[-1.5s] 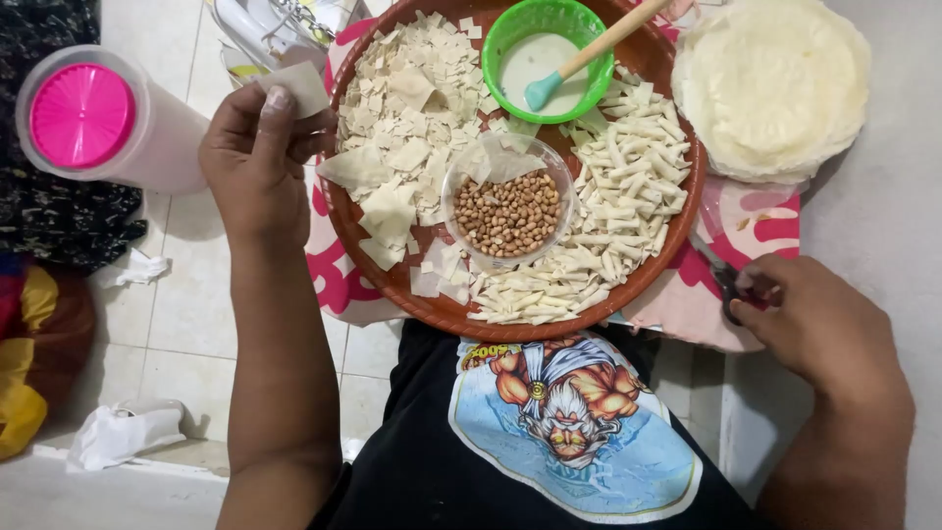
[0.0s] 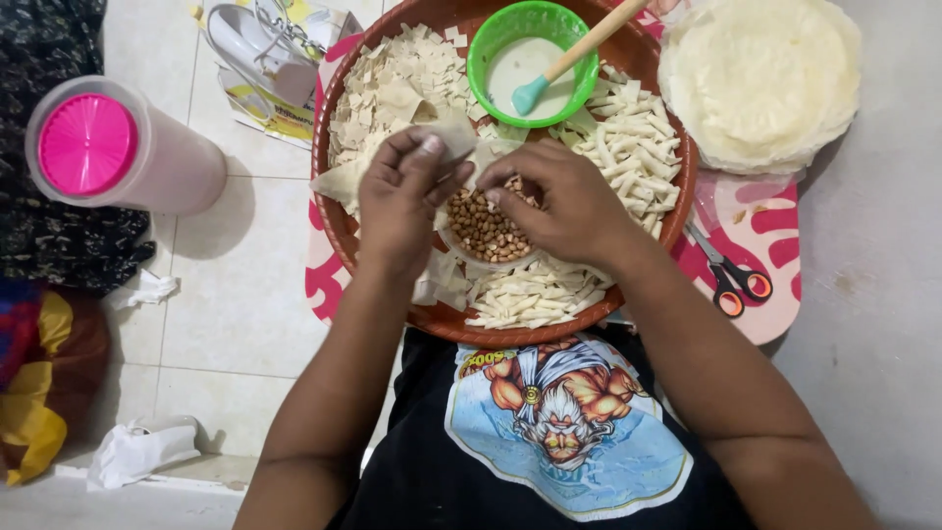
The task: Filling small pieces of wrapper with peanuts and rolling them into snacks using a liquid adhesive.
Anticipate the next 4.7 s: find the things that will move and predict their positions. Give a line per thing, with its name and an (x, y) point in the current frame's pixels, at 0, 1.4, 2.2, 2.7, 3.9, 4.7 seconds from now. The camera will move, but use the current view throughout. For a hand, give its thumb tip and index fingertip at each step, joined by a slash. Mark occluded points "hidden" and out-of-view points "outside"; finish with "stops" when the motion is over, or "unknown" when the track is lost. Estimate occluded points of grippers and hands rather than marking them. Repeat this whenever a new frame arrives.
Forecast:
small pale wrapper piece: (450, 137) (486, 152) (503, 171) (515, 172) (510, 176) (516, 163)
left hand: (428, 147)/(425, 137) (480, 175)/(459, 160) (482, 180)/(472, 157) (496, 185)/(480, 162) (500, 188)/(486, 169) (497, 188)/(511, 176)
right hand: (502, 192)/(487, 188) (508, 163)/(499, 155) (497, 179)/(500, 157) (508, 172)/(512, 161) (524, 184)/(518, 167) (512, 180)/(502, 137)

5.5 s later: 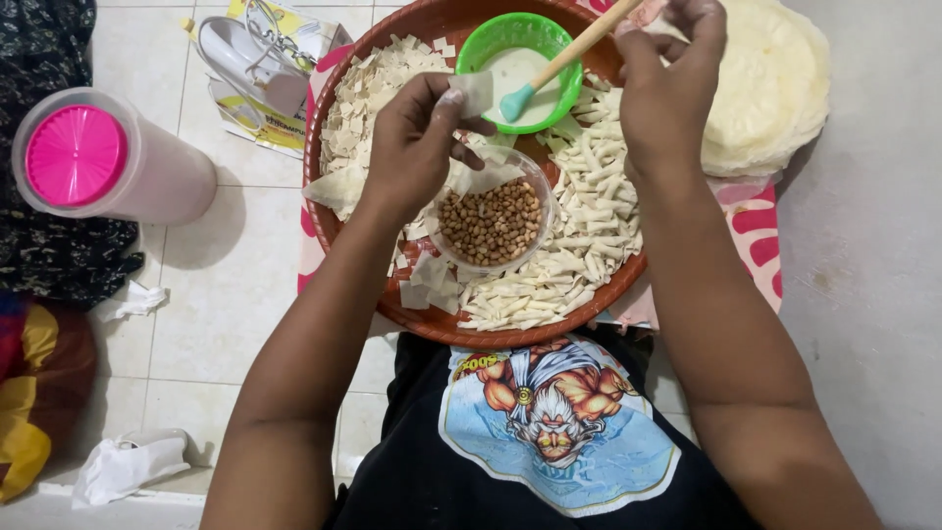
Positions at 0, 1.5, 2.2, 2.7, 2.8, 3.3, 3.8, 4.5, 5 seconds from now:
small pale wrapper piece: (473, 93) (474, 55) (481, 48) (502, 38) (505, 36) (514, 59) (506, 79) stops
teal silicone brush with wooden handle: (562, 59) (565, 33) (567, 45) (579, 55) stops
left hand: (457, 98)/(468, 94) (454, 55)/(465, 60) (461, 49)/(472, 56) (486, 55)/(497, 39) (489, 47)/(499, 40) (501, 84)/(510, 75) (498, 102)/(506, 94) (494, 103)/(503, 96) (500, 107)/(512, 101)
right hand: (628, 40)/outside (617, 0)/outside (618, 6)/outside (535, 100)/(513, 20) (534, 104)/(521, 20) (530, 92)/(526, 63) (521, 96)/(519, 84) (515, 101)/(518, 88) (517, 97)/(529, 89)

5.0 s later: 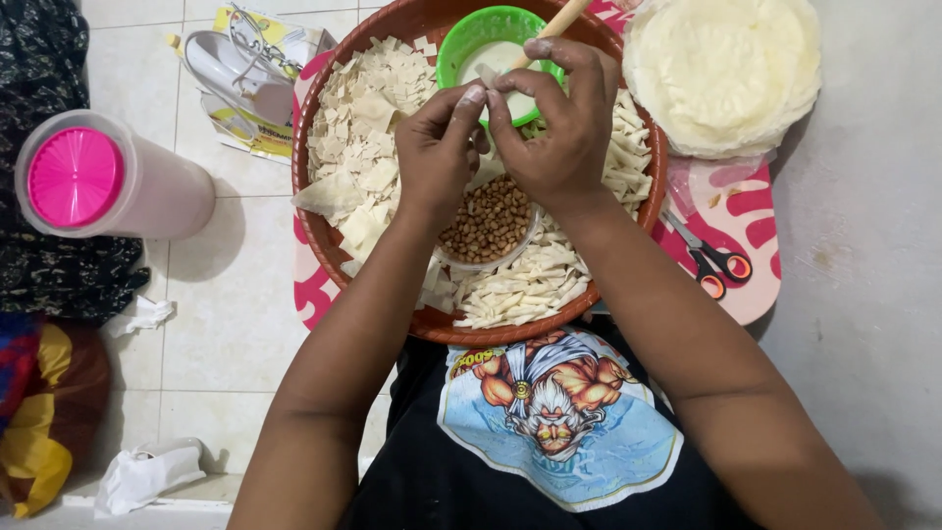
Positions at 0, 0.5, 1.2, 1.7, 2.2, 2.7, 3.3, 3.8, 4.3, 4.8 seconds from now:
small pale wrapper piece: (486, 75) (489, 73) (482, 73) (488, 90) (487, 93) (489, 93) (488, 102) (486, 101) (483, 100) (479, 97)
left hand: (477, 100)/(489, 94) (475, 99)/(490, 87) (477, 99)/(478, 87) (473, 98)/(486, 92) (478, 102)/(486, 92) (481, 108)/(478, 81) (474, 108)/(461, 79) (473, 107)/(458, 88) (469, 108)/(453, 88) (472, 113)/(447, 88)

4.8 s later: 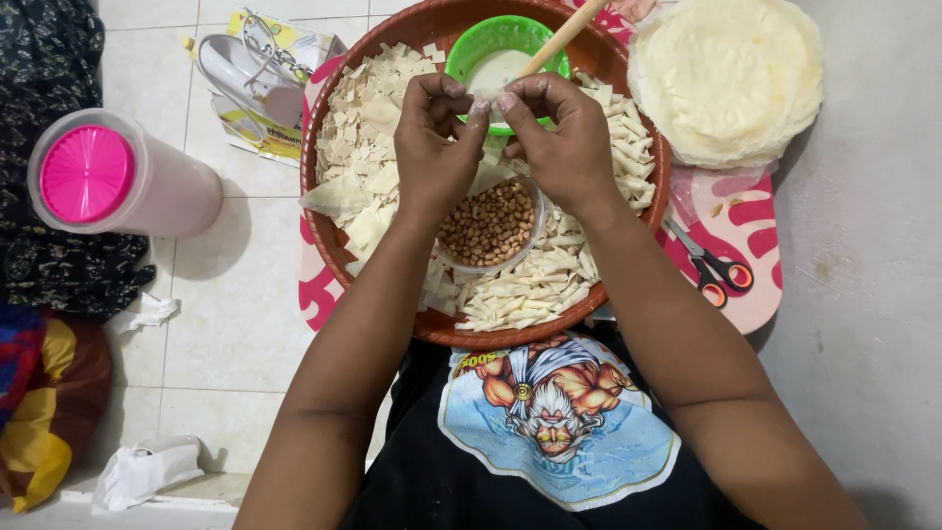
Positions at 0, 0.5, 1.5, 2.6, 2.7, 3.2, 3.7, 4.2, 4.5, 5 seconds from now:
left hand: (483, 115)/(459, 91) (482, 111)/(451, 87) (489, 111)/(481, 101) (495, 114)/(477, 95) (500, 112)/(479, 97) (500, 112)/(480, 90) (488, 108)/(480, 96) (487, 112)/(477, 106) (491, 110)/(489, 93) (491, 113)/(491, 96)
right hand: (504, 105)/(506, 100) (507, 102)/(509, 96) (510, 101)/(511, 91) (516, 99)/(507, 89) (518, 98)/(507, 86) (522, 99)/(509, 88) (505, 122)/(502, 76) (498, 125)/(502, 99) (494, 126)/(504, 94) (501, 113)/(514, 102)

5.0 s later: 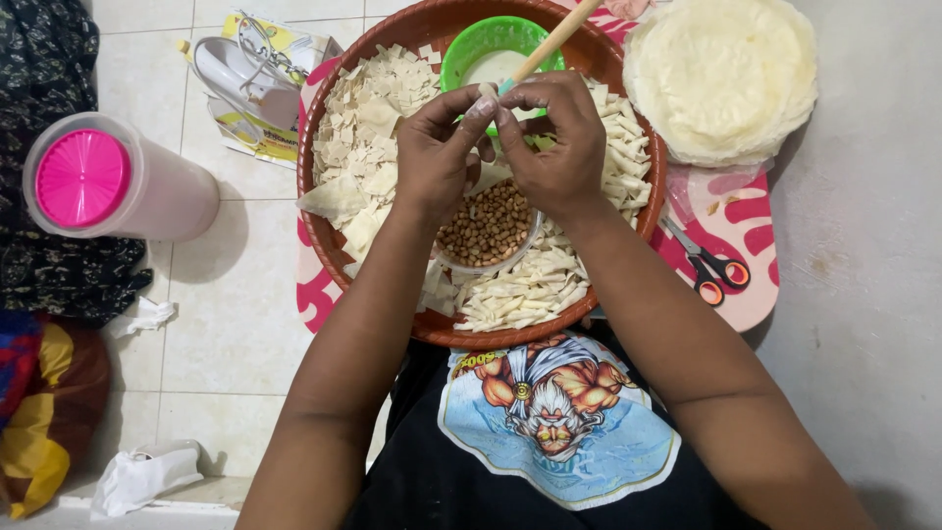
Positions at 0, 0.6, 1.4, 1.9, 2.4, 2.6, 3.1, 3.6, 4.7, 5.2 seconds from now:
small pale wrapper piece: (489, 93) (491, 98) (433, 85) (409, 137) (563, 211) (596, 218) (603, 196) (610, 199) hidden hidden
left hand: (486, 113)/(486, 96) (483, 113)/(486, 102) (434, 102)/(414, 89) (410, 152)/(398, 136) (554, 224)/(553, 183) (585, 236)/(583, 196) (590, 204)/(592, 182) (586, 200)/(591, 181) (359, 263)/(362, 229) (372, 229)/(374, 218)
right hand: (496, 113)/(508, 102) (496, 114)/(508, 95) (512, 117)/(515, 91) (551, 102)/(570, 78) (717, 99)/(760, 72) (722, 112)/(766, 86) (611, 204)/(606, 179) (615, 211)/(621, 194) (616, 198)/(610, 176) (503, 216)/(485, 207)

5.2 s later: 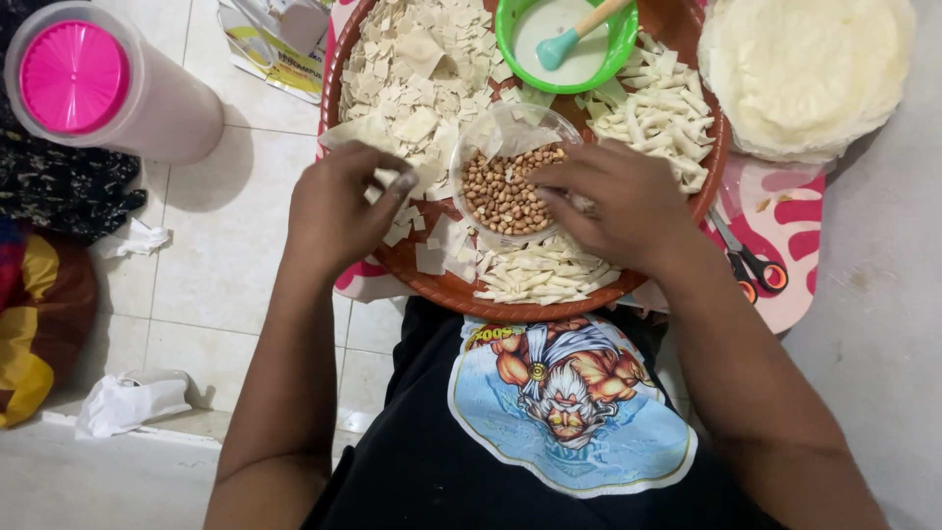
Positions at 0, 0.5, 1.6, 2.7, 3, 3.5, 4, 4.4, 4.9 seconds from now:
small pale wrapper piece: (395, 177) (474, 119) (509, 124) (517, 113) (521, 113) (523, 128) (523, 148) (526, 142) (528, 132)
left hand: (402, 183)/(404, 172) (456, 120)/(454, 105) (496, 130)/(490, 120) (493, 146)/(483, 120) (494, 143)/(484, 115) (497, 144)/(492, 126) (491, 146)/(493, 139) (495, 145)/(498, 137) (504, 150)/(503, 141)
right hand: (552, 187)/(533, 174) (510, 193)/(510, 179) (523, 148)/(521, 127) (525, 138)/(523, 127) (529, 137)/(527, 126) (521, 151)/(523, 123) (520, 154)/(522, 152) (518, 143)/(518, 145) (523, 144)/(525, 135)

